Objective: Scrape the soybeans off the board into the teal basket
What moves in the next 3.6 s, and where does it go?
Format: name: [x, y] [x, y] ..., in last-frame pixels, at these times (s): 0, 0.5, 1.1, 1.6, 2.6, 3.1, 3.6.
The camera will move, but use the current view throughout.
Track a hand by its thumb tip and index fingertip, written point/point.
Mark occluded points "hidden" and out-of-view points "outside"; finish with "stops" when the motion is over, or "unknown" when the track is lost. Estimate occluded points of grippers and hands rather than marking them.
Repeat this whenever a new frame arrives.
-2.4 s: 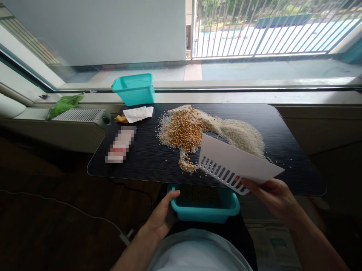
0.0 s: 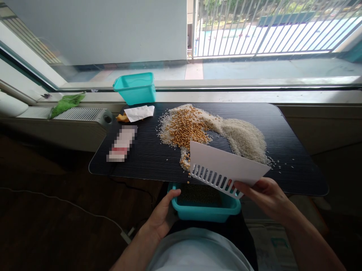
white slotted plastic scraper: [224, 168] [215, 166] [200, 166] [189, 176] [218, 164] [209, 164] [197, 171]
teal plastic basket: [205, 202] [204, 202] [195, 199] [177, 197] [198, 200] [193, 198] [186, 197]
left hand: [180, 189]/[185, 187] [179, 189]/[184, 187] [172, 188]/[177, 186] [158, 189]/[163, 186] [174, 189]/[178, 187] [169, 188]/[174, 185] [164, 188]/[169, 186]
right hand: [234, 184]/[229, 181] [225, 181]/[218, 179] [211, 180]/[204, 175] [205, 183]/[197, 180] [225, 180]/[221, 175] [217, 179]/[211, 175] [211, 182]/[204, 177]

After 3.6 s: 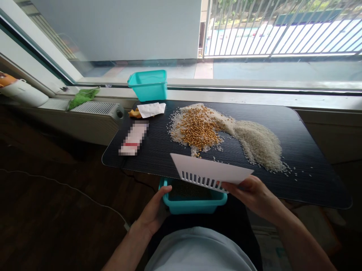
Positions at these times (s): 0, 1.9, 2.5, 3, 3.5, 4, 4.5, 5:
white slotted plastic scraper: [208, 172] [240, 164] [240, 167] [236, 166] [231, 163] [229, 165] [225, 164] [232, 169]
teal plastic basket: [193, 196] hidden [209, 202] stops
right hand: [223, 183]/[215, 178] [248, 181]/[241, 176] [248, 185]/[241, 179] [245, 183]/[237, 178] [241, 179]/[233, 175] [239, 181]/[232, 175] [237, 180]/[228, 176] [243, 184]/[235, 180]

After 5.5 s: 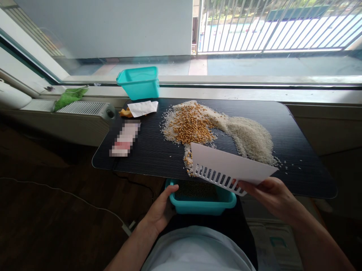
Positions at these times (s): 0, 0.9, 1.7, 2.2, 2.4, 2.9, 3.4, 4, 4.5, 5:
white slotted plastic scraper: [228, 168] [226, 169] [225, 168] [219, 171] [223, 167] [217, 165] [224, 160] [215, 163] [210, 166] [233, 167]
right hand: [240, 184]/[233, 177] [238, 184]/[233, 180] [235, 184]/[229, 178] [231, 185]/[226, 182] [232, 183]/[226, 177] [228, 181]/[221, 176] [232, 176]/[225, 170] [224, 179]/[218, 175] [222, 185]/[216, 180] [235, 187]/[232, 182]

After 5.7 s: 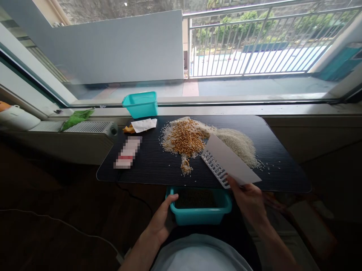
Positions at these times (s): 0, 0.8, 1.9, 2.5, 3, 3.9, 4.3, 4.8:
white slotted plastic scraper: [227, 161] [230, 153] [193, 160] [204, 163] [196, 170] [209, 165] stops
teal plastic basket: [200, 206] [203, 206] [182, 200] [178, 199] [184, 202] [193, 203] stops
small clump of soybeans: [186, 166] [186, 166] [182, 168] [184, 170] [181, 177] [183, 172] stops
left hand: [178, 194]/[182, 194] [181, 190]/[185, 191] [160, 191]/[165, 190] [156, 193]/[162, 192] [161, 194]/[166, 192] [171, 193]/[174, 191] stops
right hand: [227, 177]/[225, 176] [231, 167]/[231, 165] [198, 172]/[196, 174] [208, 176]/[206, 174] [205, 181]/[200, 178] [215, 178]/[212, 176] stops

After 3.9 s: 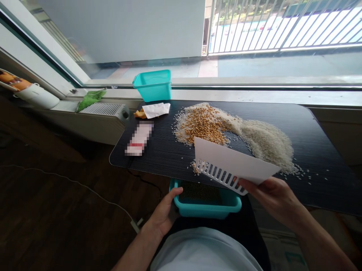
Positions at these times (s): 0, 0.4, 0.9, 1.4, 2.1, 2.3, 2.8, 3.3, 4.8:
white slotted plastic scraper: [231, 165] [231, 168] [231, 166] [226, 166] [207, 168] [214, 160] [197, 157] [230, 169] [229, 158]
teal plastic basket: [206, 200] [206, 199] [206, 199] [205, 199] [200, 197] [200, 196] [190, 192] [199, 195] [204, 198]
left hand: [182, 187]/[185, 184] [182, 187]/[186, 184] [182, 187]/[185, 184] [181, 186]/[186, 184] [176, 186]/[181, 183] [176, 185]/[181, 183] [168, 184]/[173, 181] [175, 186]/[180, 184] [181, 187]/[184, 184]
right hand: [239, 182]/[233, 178] [241, 184]/[235, 180] [239, 184]/[233, 179] [235, 183]/[228, 178] [219, 182]/[212, 177] [221, 177]/[215, 173] [208, 169]/[202, 168] [238, 186]/[233, 183] [234, 177]/[229, 173]

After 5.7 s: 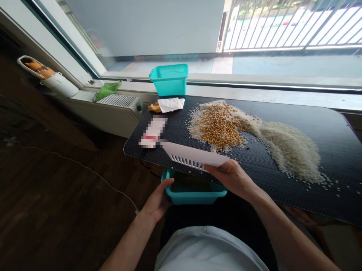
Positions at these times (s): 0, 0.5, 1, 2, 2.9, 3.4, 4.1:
white slotted plastic scraper: [195, 157] [228, 160] [263, 159] [254, 158] [241, 157] [235, 156] [249, 166]
teal plastic basket: [195, 187] [192, 186] [220, 201] [219, 200] [216, 198] stops
small clump of soybeans: [208, 163] [207, 164] [216, 158] [213, 161] [211, 163] [210, 166] [207, 169]
left hand: [173, 178]/[178, 176] [173, 178]/[177, 176] [195, 185]/[198, 183] [195, 185]/[198, 182] [193, 184]/[196, 183] stops
right hand: [205, 165]/[198, 162] [236, 176]/[231, 173] [263, 177]/[260, 175] [261, 177]/[253, 174] [251, 173]/[244, 172] [247, 173]/[241, 173] [260, 184]/[251, 182]

